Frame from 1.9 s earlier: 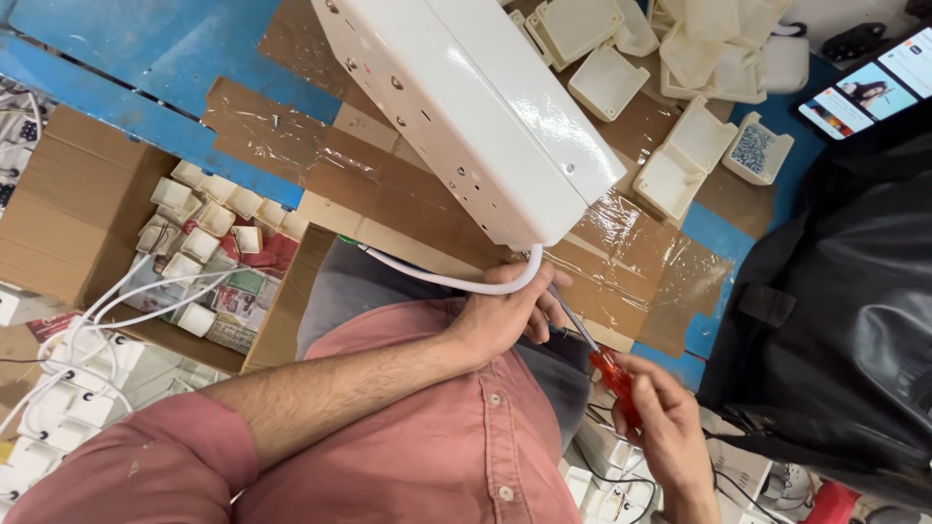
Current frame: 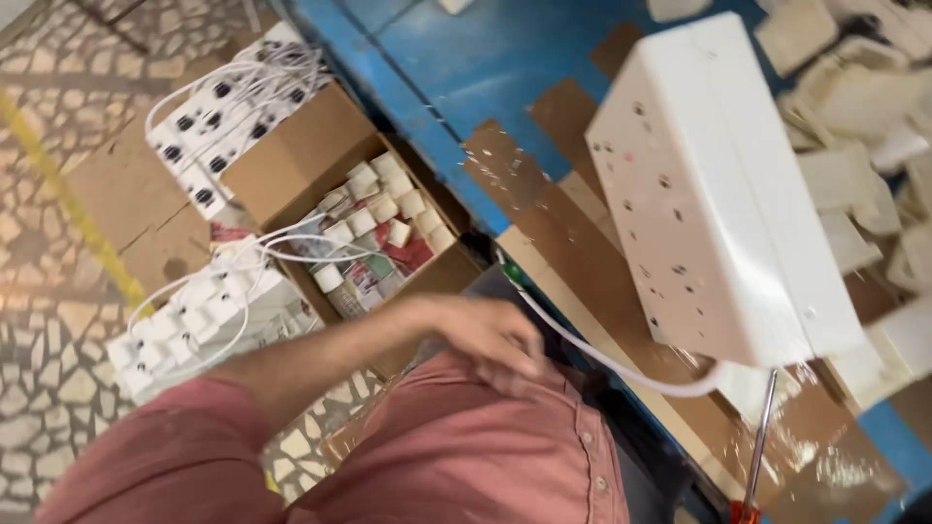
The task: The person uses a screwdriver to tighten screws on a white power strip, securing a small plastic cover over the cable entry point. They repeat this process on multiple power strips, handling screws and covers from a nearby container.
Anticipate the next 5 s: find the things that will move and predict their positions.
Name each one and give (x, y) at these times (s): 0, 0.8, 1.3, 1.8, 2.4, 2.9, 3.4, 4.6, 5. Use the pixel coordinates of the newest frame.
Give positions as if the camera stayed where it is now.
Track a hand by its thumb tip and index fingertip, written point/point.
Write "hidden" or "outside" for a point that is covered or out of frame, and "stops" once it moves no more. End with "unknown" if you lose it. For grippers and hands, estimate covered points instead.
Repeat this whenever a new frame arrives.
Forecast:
red-handled screwdriver: hidden hidden (839, 472) (916, 476) outside stops
left hand: (533, 365)/(530, 373) (427, 217)/(424, 220) (534, 343)/(525, 333) (698, 521)/(706, 503) (693, 489)/(699, 471) (693, 483)/(691, 467) (678, 489)/(678, 474) stops

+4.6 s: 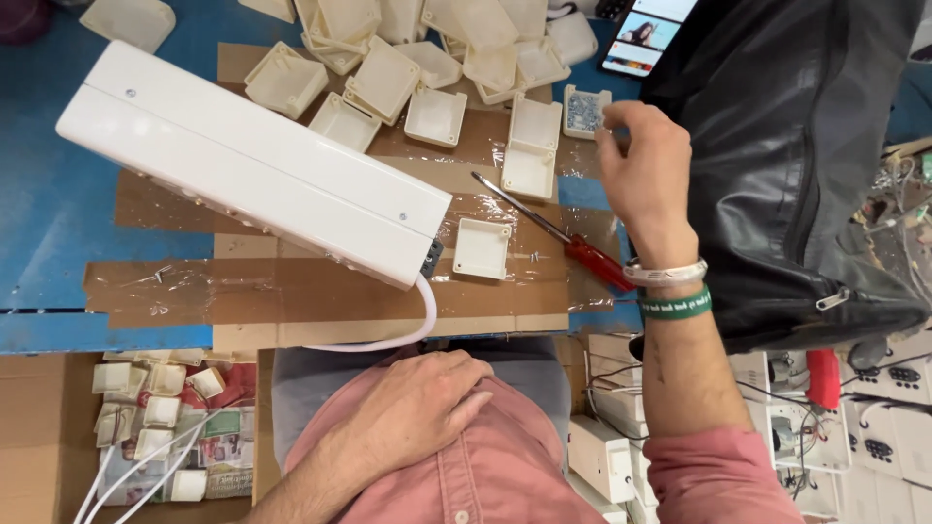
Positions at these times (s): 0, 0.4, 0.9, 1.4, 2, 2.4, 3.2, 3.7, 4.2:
red-handled screwdriver: (555, 233) (555, 233) (555, 233) (555, 233) (555, 242) (583, 304) (590, 371) (596, 371) (622, 341)
small metal screw: (533, 256) (535, 259) hidden hidden (520, 343) (531, 323) (518, 283) (518, 285) (595, 226)
left hand: (483, 400)/(481, 383) (490, 401)/(486, 384) (497, 395)/(494, 377) (493, 344)/(513, 347) (506, 351)/(521, 344) (527, 333)/(530, 323) (503, 279)/(518, 278) (500, 278)/(511, 274) (508, 313)/(544, 268)
right hand: (604, 134)/(605, 124) (542, 269)/(544, 255) (545, 265)/(556, 259) (514, 352)/(517, 335) (580, 273)/(589, 248) (602, 351)/(596, 329) (615, 415)/(608, 401) (596, 410)/(609, 386) (629, 384)/(615, 367)

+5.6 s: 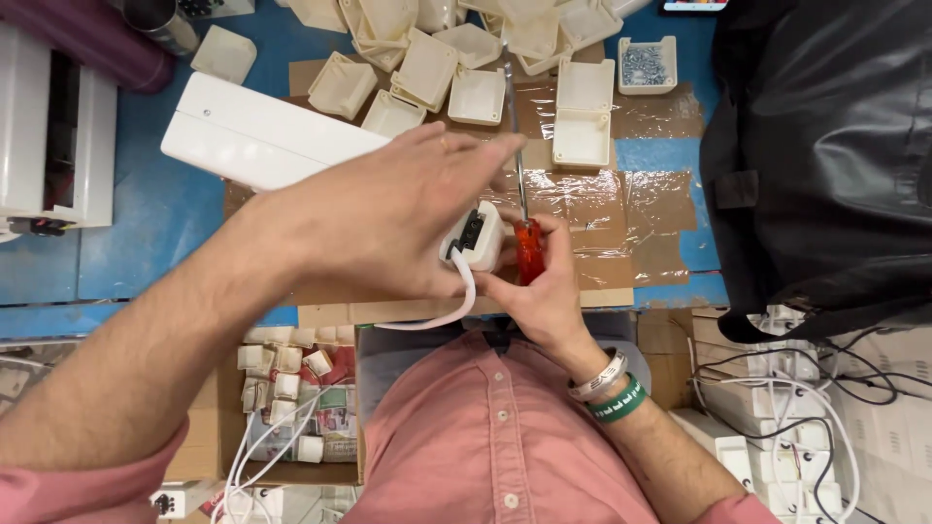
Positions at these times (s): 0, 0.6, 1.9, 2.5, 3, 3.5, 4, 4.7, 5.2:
red-handled screwdriver: (523, 196) (569, 179) (663, 302) (671, 308) (668, 306) (622, 287) (607, 272) (610, 266) (602, 268)
small square plastic cover: (485, 236) (506, 243) (514, 234) (507, 253) (512, 261) (476, 272) (466, 263) stops
small metal screw: (507, 61) (592, 28) (582, 187) (531, 229) (534, 239) (511, 244) (492, 231) stops
left hand: (459, 282)/(528, 131) (489, 264)/(488, 221) (491, 261)/(544, 174) (470, 277)/(566, 165) (480, 288)/(577, 177) (456, 289)/(529, 187) (435, 282)/(488, 205) (439, 294)/(486, 204) (428, 273)/(477, 202)
right hand: (472, 277)/(516, 219) (495, 279)/(544, 223) (677, 351)/(686, 314) (703, 347)/(708, 306) (699, 345)/(702, 303) (647, 317)/(653, 280) (638, 303)/(641, 269) (639, 291)/(637, 256) (630, 294)/(629, 261)

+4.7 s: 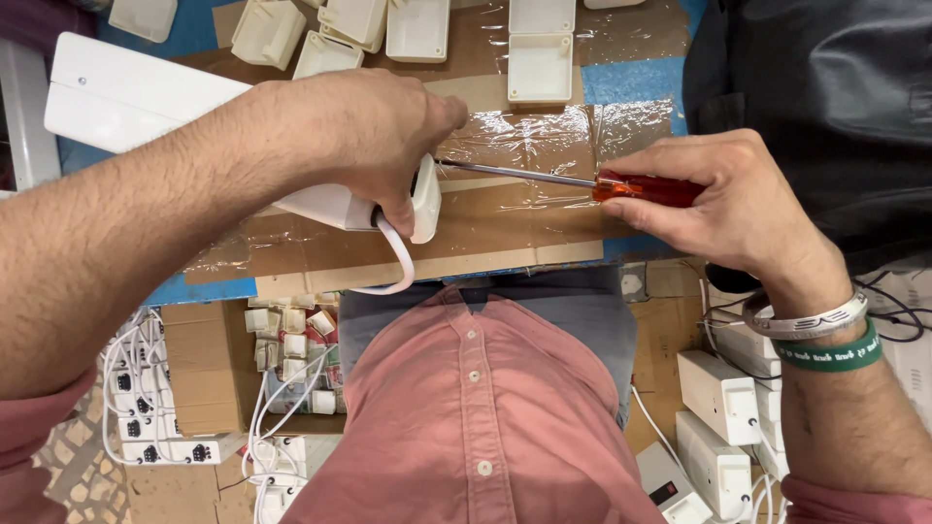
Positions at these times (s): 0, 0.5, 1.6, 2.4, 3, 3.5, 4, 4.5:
white box-shaped power strip with cable: (211, 109) (211, 109) (124, 144) (132, 145) (136, 144) (147, 146) (153, 146) (158, 148)
small square plastic cover: (425, 201) (422, 196) (355, 151) (357, 160) stops
left hand: (394, 233)/(438, 129) (378, 212)/(427, 128) (305, 108)/(300, 108) (305, 112)/(298, 106) (306, 116)/(295, 104) stops
right hand: (613, 205)/(608, 165) (606, 211)/(603, 174) (610, 214)/(613, 191) (608, 210)/(609, 198) (610, 211)/(615, 189) (612, 204)/(610, 186) (609, 202)/(607, 183) (643, 188)/(644, 195)

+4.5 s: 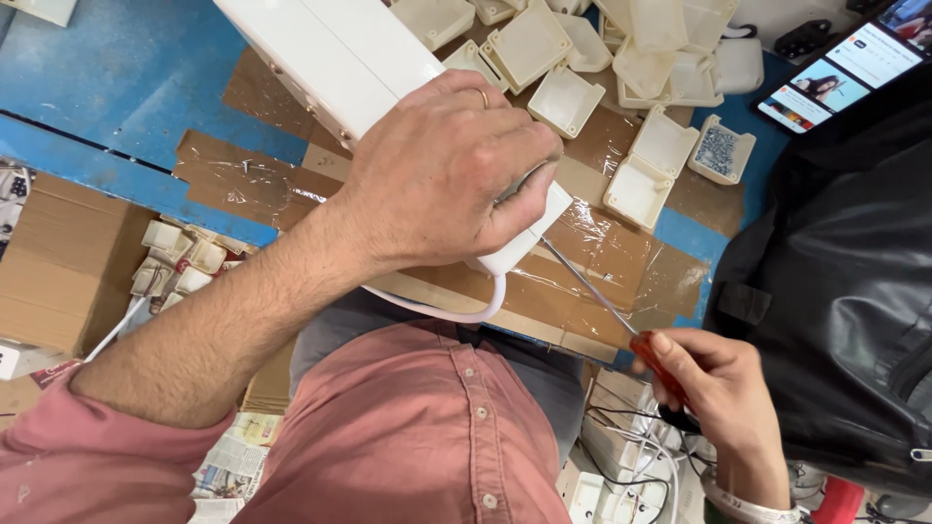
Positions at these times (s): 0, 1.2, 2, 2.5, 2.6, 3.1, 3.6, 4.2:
red-handled screwdriver: (623, 323) (753, 117) (724, 107) (758, 121) (785, 141) (624, 329) (579, 338) (552, 406)
white box-shaped power strip with cable: (360, 84) (390, 52) (386, 49) (378, 50) (381, 40) (392, 100) stops
left hand: (544, 177)/(536, 155) (544, 131)/(556, 110) (546, 131)/(556, 106) (542, 124)/(551, 98) (537, 130)/(540, 99) (562, 326)/(574, 324) (537, 330)/(538, 326) (490, 294)/(501, 295)
right hand: (667, 351)/(658, 353) (726, 149)/(736, 137) (711, 149)/(719, 140) (738, 142)/(742, 142) (750, 146)/(753, 152) (575, 340)/(641, 300) (546, 353)/(612, 314) (558, 451)/(569, 424)

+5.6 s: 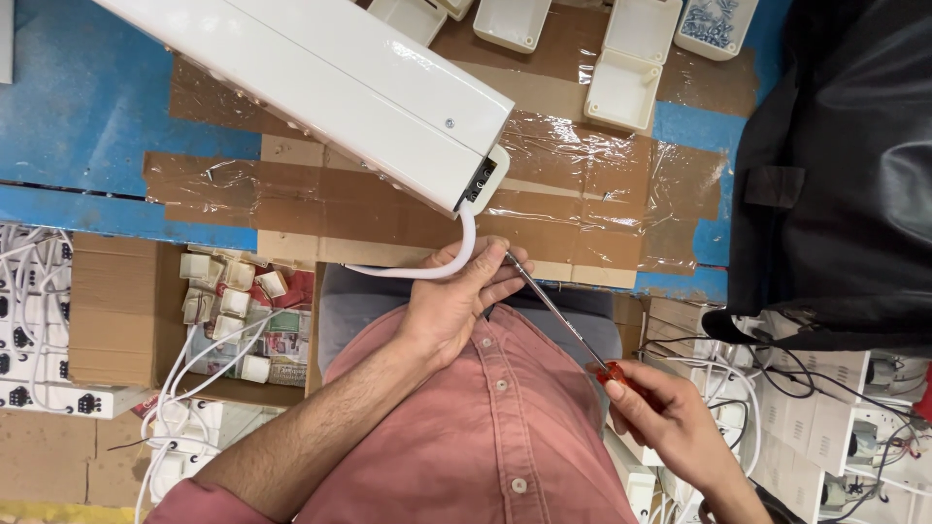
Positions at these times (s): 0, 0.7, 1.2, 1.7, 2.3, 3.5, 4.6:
red-handled screwdriver: (590, 349) (598, 309) (615, 290) (609, 289) (608, 279) (615, 266) (576, 291)
white box-shaped power strip with cable: (313, 80) (313, 80) (351, 42) (438, 148) (440, 151) (453, 162) hidden
small square plastic cover: (489, 180) (489, 180) (498, 181) (505, 182) (501, 182) (504, 192) hidden
small metal screw: (507, 252) (529, 199) (560, 157) (523, 201) (511, 195) (514, 204) hidden
left hand: (492, 249)/(507, 247) (546, 322)/(554, 292) (530, 170)/(527, 158) (497, 164)/(519, 121) (499, 180)/(519, 118) (507, 195)/(545, 122) unknown
right hand: (613, 384)/(591, 380) (625, 349)/(605, 334) (632, 325)/(618, 314) (627, 327)/(629, 300) (627, 314)/(631, 285) (627, 301)/(640, 258) (600, 327)/(609, 295)

